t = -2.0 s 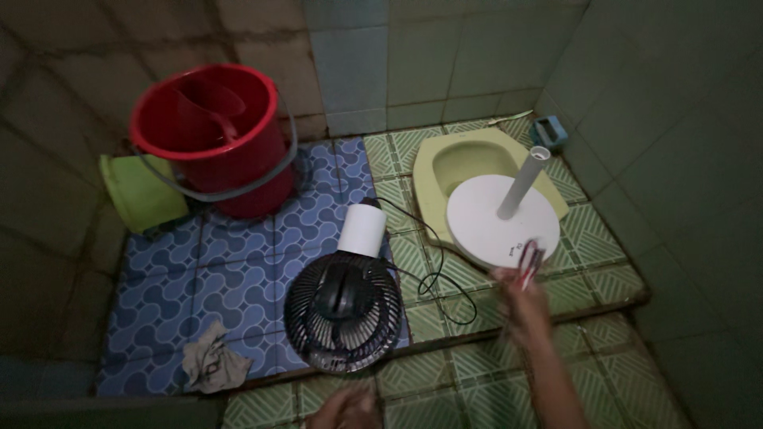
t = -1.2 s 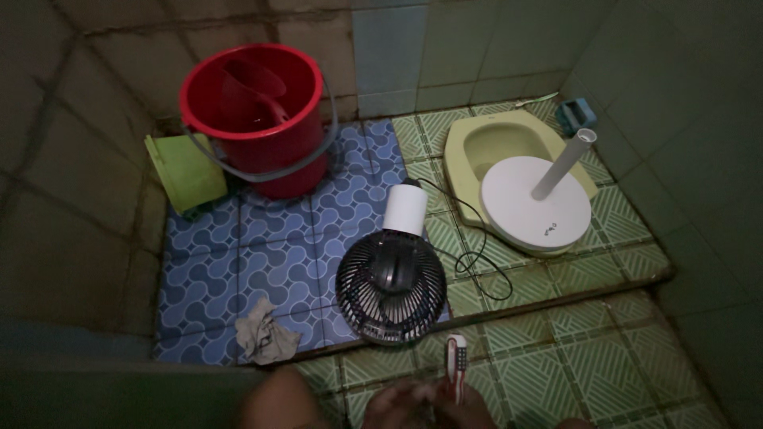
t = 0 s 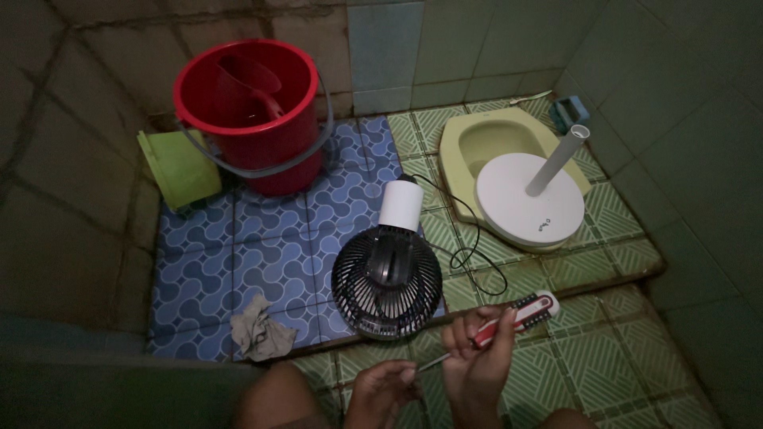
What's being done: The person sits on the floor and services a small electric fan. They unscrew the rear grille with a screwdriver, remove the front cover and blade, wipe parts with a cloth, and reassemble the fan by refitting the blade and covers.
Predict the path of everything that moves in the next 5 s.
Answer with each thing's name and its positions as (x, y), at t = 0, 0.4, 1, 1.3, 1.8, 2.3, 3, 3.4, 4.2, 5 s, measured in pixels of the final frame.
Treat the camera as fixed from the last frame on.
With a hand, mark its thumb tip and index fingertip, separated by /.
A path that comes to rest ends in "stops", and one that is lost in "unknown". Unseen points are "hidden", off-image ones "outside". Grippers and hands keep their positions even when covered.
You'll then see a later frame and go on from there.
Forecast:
red and white flag-patterned screwdriver: (501, 325) (494, 334) (481, 364) (462, 359) (450, 341) (426, 330) (410, 324) (404, 327) (388, 323) hidden
left hand: (406, 375)/(412, 368) (399, 370)/(404, 363) (399, 359)/(406, 358) (398, 341)/(406, 344) (388, 332)/(394, 328) (390, 340)/(399, 333) (371, 338)/(356, 327) (371, 339)/(355, 328) (370, 336)/(355, 324) (371, 329)/(357, 313)
right hand: (515, 314)/(485, 313) (489, 332)/(464, 327) (458, 364)/(454, 353) (440, 364)/(447, 347) (457, 352)/(463, 327) (429, 343)/(430, 318) (410, 338)/(408, 315) (406, 339)/(401, 321) (386, 333)/(379, 313) (378, 342)/(387, 324)

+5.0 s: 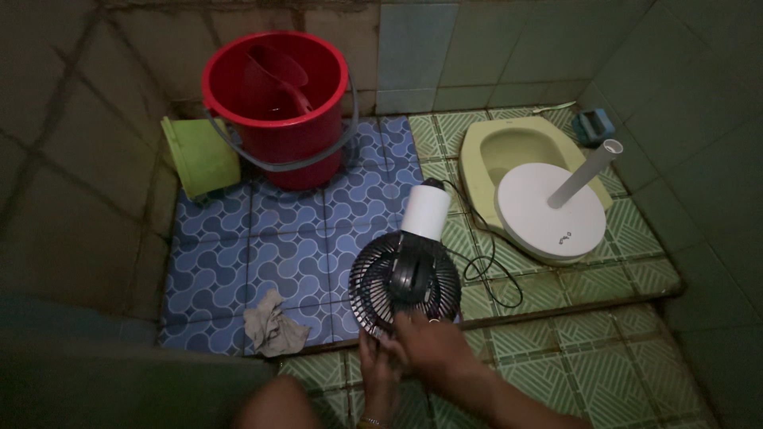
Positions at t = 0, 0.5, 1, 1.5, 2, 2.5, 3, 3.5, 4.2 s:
left hand: (385, 332)/(370, 314) (386, 332)/(367, 314) (391, 331)/(370, 315) (379, 322)/(376, 313) (412, 301)/(377, 243) stops
right hand: (395, 347)/(404, 329) (400, 363)/(387, 339) (402, 338)/(407, 319) (395, 351)/(387, 336) (395, 345)/(393, 314) (399, 330)/(409, 300) (403, 330)/(408, 304) (399, 346)/(393, 328) (399, 330)/(410, 304)

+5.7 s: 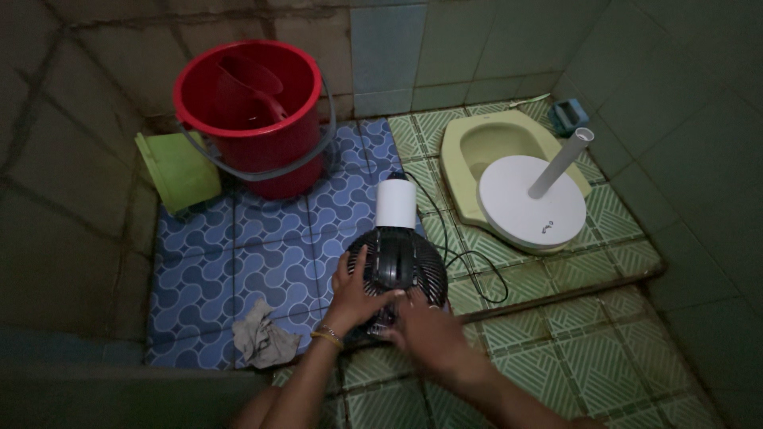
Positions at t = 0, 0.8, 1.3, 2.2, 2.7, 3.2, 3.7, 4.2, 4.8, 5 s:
red and white flag-patterned screwdriver: hidden (392, 325) hidden hidden (398, 309) (405, 310) (398, 315) (388, 317) (400, 316) (401, 314)
right hand: (393, 338)/(393, 299) (402, 348)/(379, 326) (396, 325)/(404, 295) (391, 337)/(378, 310) (404, 332)/(385, 314) (390, 329)/(394, 300) (388, 327)/(396, 295) (397, 328)/(379, 300) (399, 329)/(394, 301) (397, 327)/(398, 300)

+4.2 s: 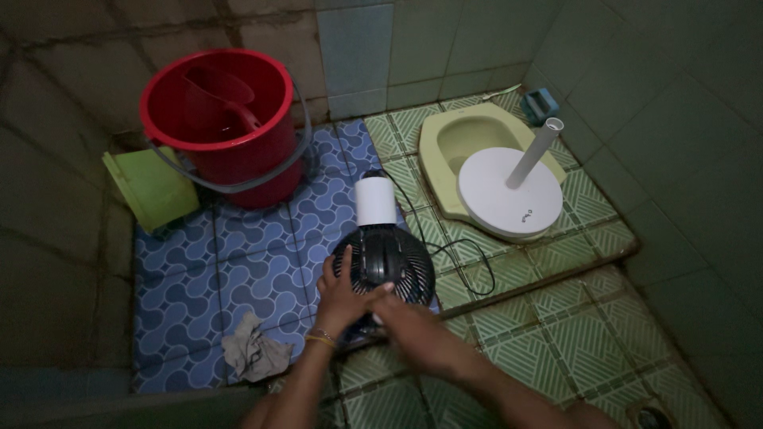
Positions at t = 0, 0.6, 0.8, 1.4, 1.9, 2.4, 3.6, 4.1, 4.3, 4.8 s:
black fan head with white neck: (379, 261) (380, 259) (380, 259) (379, 259) (379, 257) (380, 257) (328, 255) (355, 269) (367, 277) (371, 277)
red and white flag-patterned screwdriver: (377, 318) (389, 316) (390, 313) (389, 312) (410, 306) (459, 311) (425, 248) (440, 234) (448, 246) (451, 249)
left hand: (389, 291)/(345, 248) (390, 290)/(347, 245) (391, 289)/(348, 245) (389, 288)/(345, 246) (388, 287)/(344, 245) (371, 229)/(337, 219) (273, 203)/(281, 207) (298, 247)/(295, 253) (314, 250)/(295, 265) (321, 247)/(298, 275)
right hand: (387, 328)/(367, 302) (389, 329)/(381, 301) (387, 326)/(386, 300) (374, 327)/(382, 312) (391, 314)/(397, 306) (444, 308)/(442, 314) (414, 262)/(414, 259) (428, 241)/(429, 244) (434, 250)/(436, 254) (436, 253)/(435, 255)

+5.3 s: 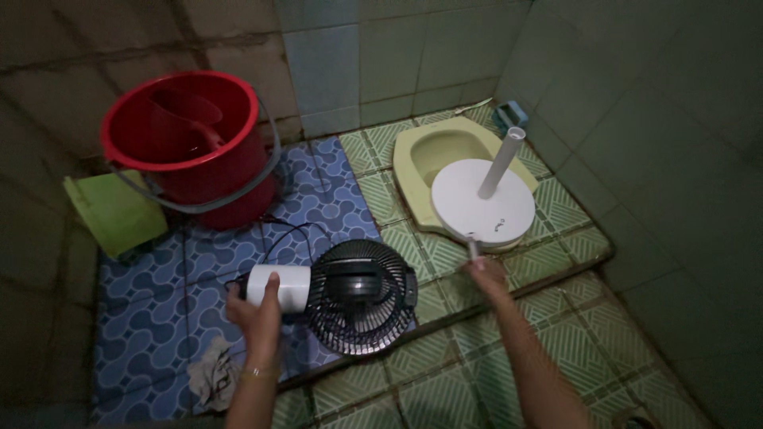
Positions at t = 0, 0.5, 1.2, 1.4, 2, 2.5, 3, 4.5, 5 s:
red and white flag-patterned screwdriver: (475, 253) (517, 225) (501, 217) (499, 217) (492, 220) (503, 217) (487, 243) (475, 299) (473, 302)
left hand: (274, 274)/(228, 277) (264, 334)/(241, 327) (243, 365)/(230, 359) (246, 368)/(233, 362) (259, 360)/(248, 353) (315, 345)/(307, 326) (373, 302)/(372, 293) (379, 308)/(387, 307) (386, 312)/(394, 311)
right hand: (459, 254)/(467, 262) (504, 223)/(509, 228) (495, 223)/(500, 223) (493, 226)/(498, 224) (496, 226)/(498, 227) (503, 221)/(505, 218) (483, 257)/(491, 255) (482, 285)/(458, 289) (477, 290)/(455, 292)

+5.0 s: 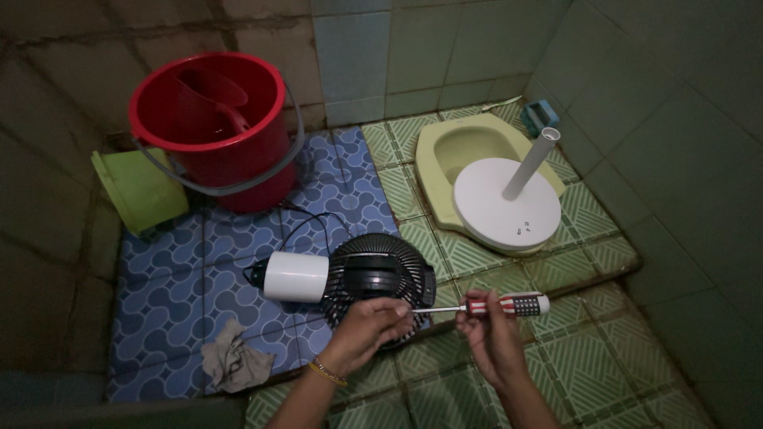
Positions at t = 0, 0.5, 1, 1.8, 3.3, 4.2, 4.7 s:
red and white flag-patterned screwdriver: (490, 306) (489, 306) (486, 308) (486, 305) (435, 372) (405, 351) hidden
left hand: (400, 310)/(408, 309) (399, 309)/(407, 307) (396, 309)/(404, 306) (403, 315)/(409, 310) (391, 344)/(401, 341) (373, 342)/(380, 341) (380, 313)/(355, 266)
right hand: (496, 294)/(472, 295) (497, 293)/(473, 293) (481, 299)/(464, 297) (465, 309)/(470, 299) (438, 397)/(420, 367) (402, 367)/(399, 344) (385, 340)/(381, 319)

